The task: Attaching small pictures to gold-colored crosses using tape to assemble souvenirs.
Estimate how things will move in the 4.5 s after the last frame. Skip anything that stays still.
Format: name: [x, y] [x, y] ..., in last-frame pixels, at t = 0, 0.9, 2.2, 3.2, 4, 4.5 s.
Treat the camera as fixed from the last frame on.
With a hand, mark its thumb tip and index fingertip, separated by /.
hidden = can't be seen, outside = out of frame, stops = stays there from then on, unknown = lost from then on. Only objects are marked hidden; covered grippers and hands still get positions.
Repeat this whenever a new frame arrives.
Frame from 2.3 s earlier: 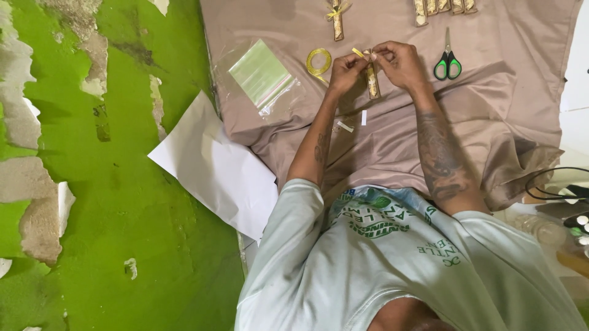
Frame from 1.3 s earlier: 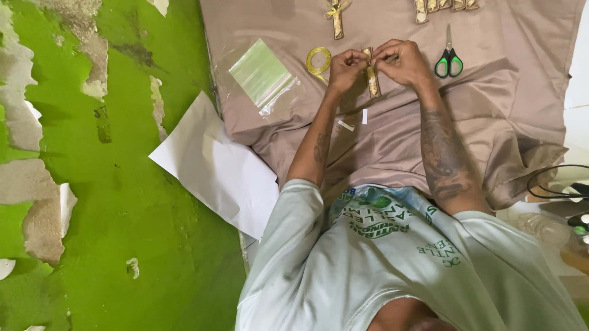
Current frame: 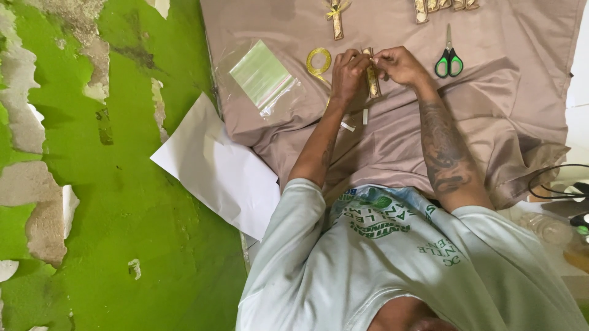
gold-wrapped bar with dark band: [371, 73] [369, 73] [365, 82] stops
cut length of gold ribbon: [370, 61] [369, 72] [362, 83] stops
left hand: [364, 69]/[372, 64] [328, 76]/[331, 74] [354, 86]/[353, 79] stops
right hand: [375, 64]/[370, 65] [408, 76]/[409, 76] [377, 78]/[375, 75] [374, 76]/[371, 76] [372, 84]/[370, 78] [371, 83]/[370, 78]

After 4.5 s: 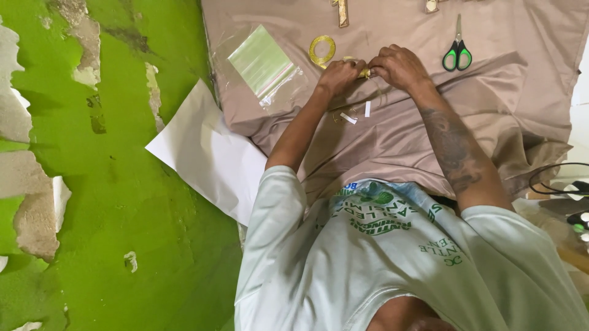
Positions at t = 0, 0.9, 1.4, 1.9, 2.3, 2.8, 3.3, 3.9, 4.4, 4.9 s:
left hand: [358, 75]/[355, 69] [346, 86]/[350, 73] [347, 79]/[350, 73] [349, 79]/[350, 71] [355, 81]/[352, 72] [353, 82]/[356, 72] [359, 78]/[358, 77] [359, 80]/[362, 73] [350, 84]/[349, 82] [352, 81]/[352, 77]
right hand: [373, 72]/[372, 67] [373, 70]/[373, 66] [375, 70]/[373, 68] [381, 72]/[386, 77] [380, 70]/[379, 66] [380, 71]/[378, 69] [377, 76]/[375, 65] [375, 74]/[371, 60] [373, 71]/[369, 64] [372, 72]/[368, 65]

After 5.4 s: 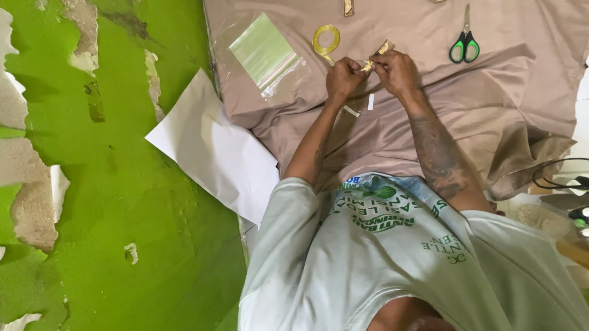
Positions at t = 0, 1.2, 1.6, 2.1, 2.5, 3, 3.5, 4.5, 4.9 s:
cut length of gold ribbon: [367, 65] [377, 64] [384, 76] [395, 78] [396, 75] [398, 73] [400, 73] [396, 76] [394, 77]
left hand: [366, 71]/[357, 74] [370, 69]/[364, 84] [374, 80]/[397, 61] [387, 79]/[397, 69] [389, 78]/[398, 68] [397, 82]/[402, 67] [402, 79]/[404, 68] [390, 85]/[399, 73] [388, 84]/[397, 73]
right hand: [376, 66]/[372, 60] [401, 62]/[396, 55] [383, 91]/[393, 82] [404, 83]/[405, 76] [400, 86]/[402, 74] [404, 83]/[405, 73] [405, 80]/[406, 70] [399, 77]/[402, 72] [400, 77]/[401, 73]

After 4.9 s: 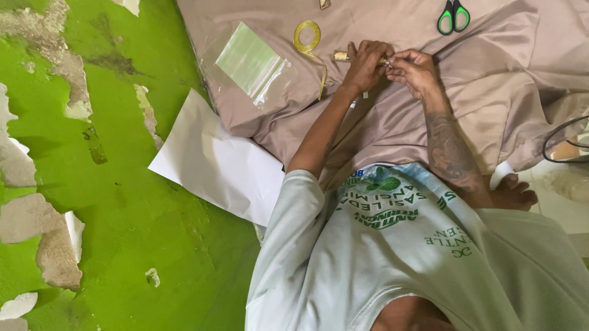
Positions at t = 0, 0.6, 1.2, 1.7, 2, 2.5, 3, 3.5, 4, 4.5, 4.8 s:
right hand: [393, 61]/[392, 56] [391, 62]/[392, 58] [392, 68]/[393, 55] [393, 65]/[393, 54] [396, 61]/[393, 54] [392, 64]/[394, 57] [391, 64]/[392, 58] [391, 63]/[394, 59] [391, 61]/[394, 53] [389, 69]/[391, 60] [386, 76]/[383, 63]

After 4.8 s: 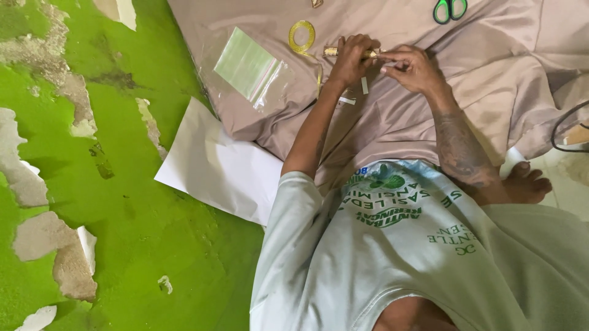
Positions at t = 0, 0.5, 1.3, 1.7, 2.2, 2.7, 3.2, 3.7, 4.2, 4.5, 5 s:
cut length of gold ribbon: [371, 55] [365, 52] [354, 53] [363, 52] [361, 49] stops
left hand: [373, 61]/[378, 47] [371, 59]/[374, 44] [340, 65]/[337, 31] [354, 70]/[350, 66] [352, 50]/[352, 51] [346, 52]/[350, 51] [344, 58]/[347, 56] [343, 54]/[343, 48] [349, 57]/[352, 55] [353, 56]/[353, 56] [352, 54]/[352, 51]
right hand: [384, 70]/[380, 56] [379, 58]/[377, 39] [381, 52]/[377, 45] [393, 30]/[393, 11] [374, 56]/[372, 48] [375, 51]/[372, 52] [377, 43]/[374, 45] [371, 43]/[368, 41] [366, 49]/[361, 44] [364, 47]/[362, 44] [362, 50]/[360, 49]

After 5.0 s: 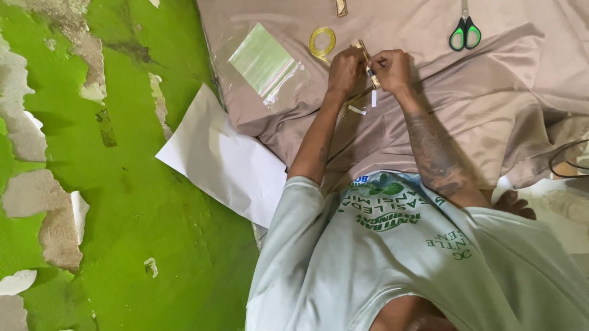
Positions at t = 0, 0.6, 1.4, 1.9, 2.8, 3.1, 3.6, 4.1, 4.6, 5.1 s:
left hand: [362, 65]/[363, 62] [361, 71]/[364, 67] [344, 79]/[348, 84] [359, 69]/[360, 72] [363, 65]/[363, 60] [362, 64]/[359, 60] [363, 61]/[358, 61] [368, 68]/[364, 61] [361, 63]/[362, 66] [359, 65]/[361, 64]

